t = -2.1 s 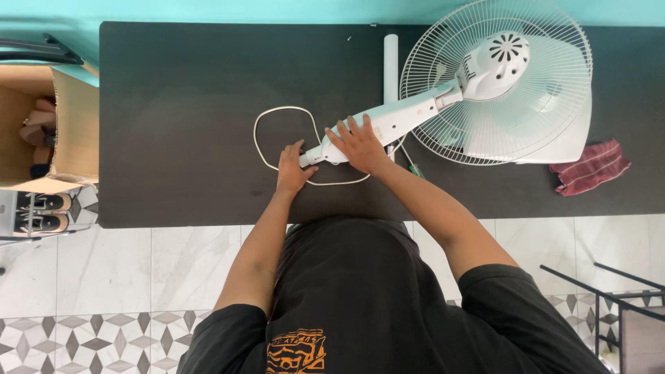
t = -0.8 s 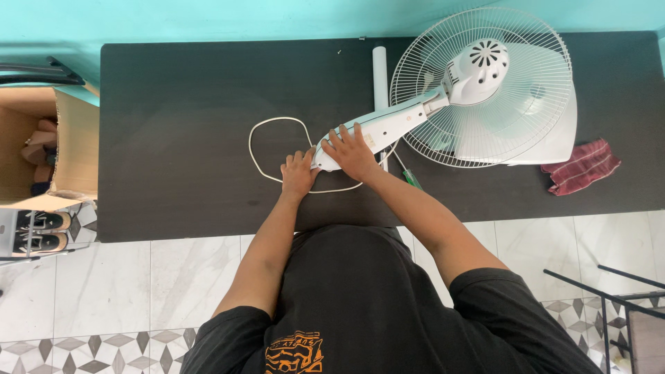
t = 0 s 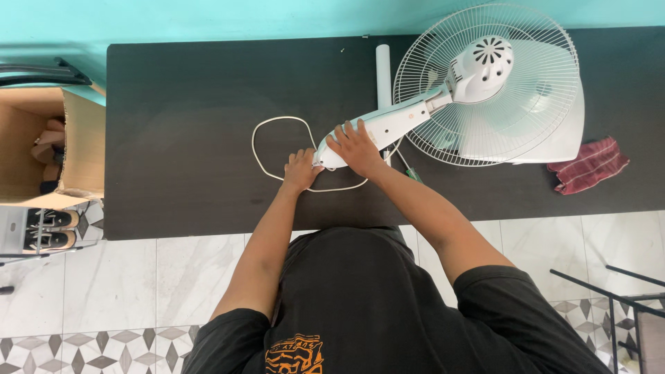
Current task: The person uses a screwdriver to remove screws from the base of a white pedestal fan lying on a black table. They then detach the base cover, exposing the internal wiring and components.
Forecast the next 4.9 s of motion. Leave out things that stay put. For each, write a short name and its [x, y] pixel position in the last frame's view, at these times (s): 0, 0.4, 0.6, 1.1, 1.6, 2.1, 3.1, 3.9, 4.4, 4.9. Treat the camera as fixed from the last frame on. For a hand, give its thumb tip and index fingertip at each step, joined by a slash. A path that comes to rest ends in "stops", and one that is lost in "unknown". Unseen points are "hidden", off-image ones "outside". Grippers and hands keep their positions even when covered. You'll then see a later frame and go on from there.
right hand: [342, 149]/[329, 135] [340, 147]/[328, 134] [339, 146]/[326, 134] [339, 147]/[327, 135] [337, 149]/[324, 136] [335, 147]/[323, 134] [336, 149]/[324, 135] [339, 149]/[327, 135] [347, 159]/[325, 128] [354, 154]/[341, 105]

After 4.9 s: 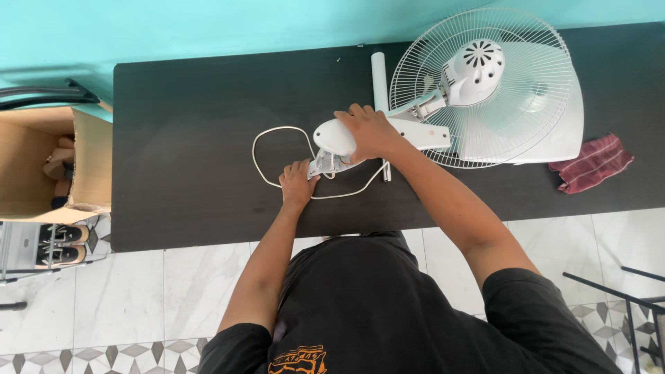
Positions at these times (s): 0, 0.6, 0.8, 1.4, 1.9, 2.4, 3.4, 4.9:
white plastic fan cover: [382, 136] [388, 163] [379, 163] [349, 161] [347, 164] [340, 167] stops
green-handled screwdriver: [419, 183] [419, 183] [419, 183] [419, 183] [419, 183] hidden hidden [403, 163]
left hand: [318, 178]/[309, 160] [305, 143]/[291, 124] [298, 153]/[294, 145] [314, 172]/[316, 164] [308, 170]/[308, 160] [277, 166]/[298, 159] [285, 167]/[303, 161] [298, 173]/[307, 172]
right hand: [353, 161]/[338, 113] [363, 185]/[346, 142] [354, 185]/[344, 141] [347, 162]/[361, 127] [397, 149]/[389, 159] [390, 160]/[384, 148] [392, 162]/[387, 147] [416, 189]/[424, 179]

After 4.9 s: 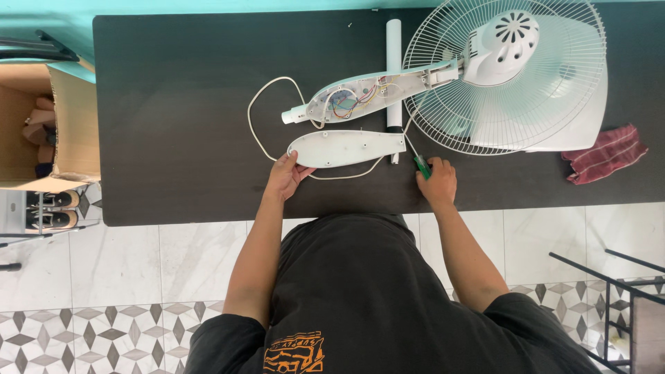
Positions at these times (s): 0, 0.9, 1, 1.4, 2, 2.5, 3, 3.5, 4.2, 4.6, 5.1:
white plastic fan cover: [344, 148] [346, 147] [347, 148] [354, 148] [353, 149] [352, 146] [352, 148] [349, 146] [338, 129] [337, 126] [325, 122]
green-handled screwdriver: [417, 157] [358, 136] [347, 135] [304, 146] [326, 130] [364, 144] [361, 160] [392, 143] [422, 168] [420, 169] [416, 167]
left hand: [295, 150]/[305, 148] [316, 169]/[304, 139] [316, 171]/[304, 140] [316, 174]/[306, 142] [315, 174]/[308, 145] [314, 166]/[307, 137] [314, 169]/[311, 138] [309, 166]/[304, 135] [295, 157]/[284, 127] [295, 155]/[283, 126] [283, 158]/[271, 131]
right hand: [420, 173]/[430, 162] [349, 152]/[351, 135] [337, 151]/[338, 135] [303, 155]/[300, 143] [320, 146]/[318, 131] [356, 154]/[355, 141] [352, 165]/[351, 151] [380, 150]/[384, 138] [418, 172]/[420, 165] [410, 175]/[420, 171] [408, 175]/[421, 163]

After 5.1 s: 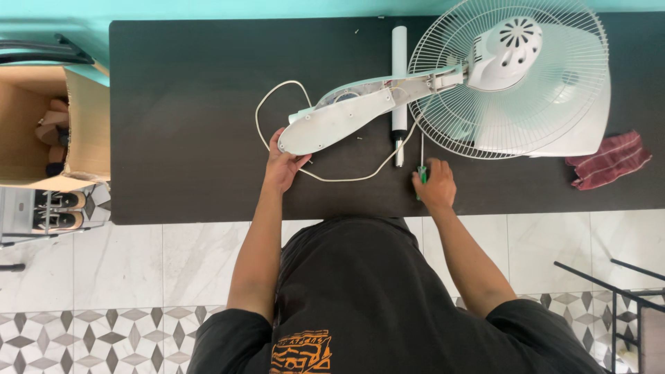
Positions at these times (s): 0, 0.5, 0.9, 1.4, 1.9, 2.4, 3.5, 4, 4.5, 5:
white plastic fan cover: [336, 122] [322, 119] [319, 122] [319, 125] [315, 123] [303, 123] [344, 158] [348, 153] [370, 143] [358, 139]
left hand: [294, 155]/[284, 130] [283, 154]/[270, 129] [284, 157]/[268, 133] [284, 158]/[269, 136] [279, 160]/[266, 136] [269, 162]/[256, 138] [298, 169]/[298, 145] [309, 160]/[295, 140] [319, 156]/[311, 137] [317, 143]/[305, 125]
right hand: [416, 175]/[428, 163] [367, 145]/[358, 138] [338, 161]/[334, 154] [314, 166]/[317, 165] [315, 156]/[315, 153] [311, 147]/[306, 138] [409, 167]/[407, 168] [373, 202]/[379, 207] [382, 199]/[386, 201] [389, 180]/[394, 184]

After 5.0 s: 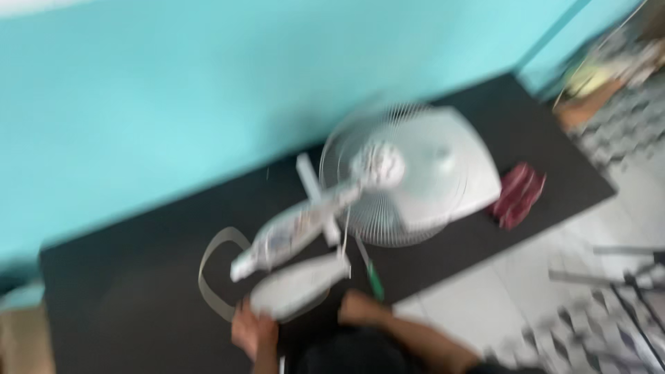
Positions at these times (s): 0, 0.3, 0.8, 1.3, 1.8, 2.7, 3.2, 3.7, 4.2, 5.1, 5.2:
white plastic fan cover: [299, 284] [299, 301] [297, 299] [302, 301] stops
left hand: [263, 305]/[247, 294] [262, 329]/[245, 318] [257, 317]/[251, 315] [257, 314]/[254, 312] [257, 315]/[254, 312] [260, 314]/[257, 312] [260, 313]/[256, 311] [260, 310]/[256, 309] [266, 309]/[257, 305] [283, 307]/[278, 297] [283, 307]/[278, 297]
right hand: [342, 309]/[349, 309] [340, 333]/[349, 335] [330, 289]/[325, 291] [282, 194]/[278, 194] [267, 188]/[266, 183] [266, 207]/[257, 200] [262, 213]/[254, 196] [321, 231]/[319, 226] [369, 292]/[380, 279] [367, 282]/[373, 275] [365, 285]/[367, 278]

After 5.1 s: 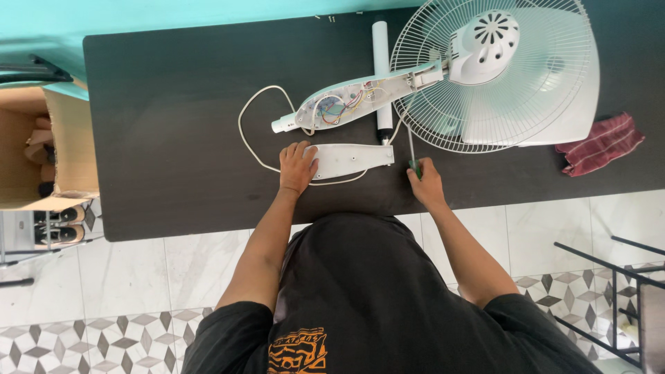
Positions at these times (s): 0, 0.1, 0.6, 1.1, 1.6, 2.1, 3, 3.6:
white plastic fan cover: [341, 159] [339, 159] [342, 160] [325, 154] [262, 143] [261, 142] [256, 145] [259, 154]
green-handled screwdriver: [414, 160] [406, 157] [397, 148] [413, 159] [342, 159] [333, 162] stops
small silver screw: hidden hidden hidden hidden [317, 147] [317, 147] [319, 79] [329, 39]
left hand: [316, 161]/[315, 150] [316, 161]/[315, 150] [324, 178]/[309, 144] [303, 186]/[284, 151] [272, 178]/[233, 164] [273, 174]/[231, 165] [269, 177]/[228, 169] [271, 182]/[230, 175]
right hand: [408, 169]/[417, 164] [406, 170]/[409, 165] [405, 165]/[407, 157] [415, 173]/[422, 163] [356, 165]/[348, 155] [329, 159]/[326, 146] [317, 68]/[318, 67] [329, 34]/[331, 38]

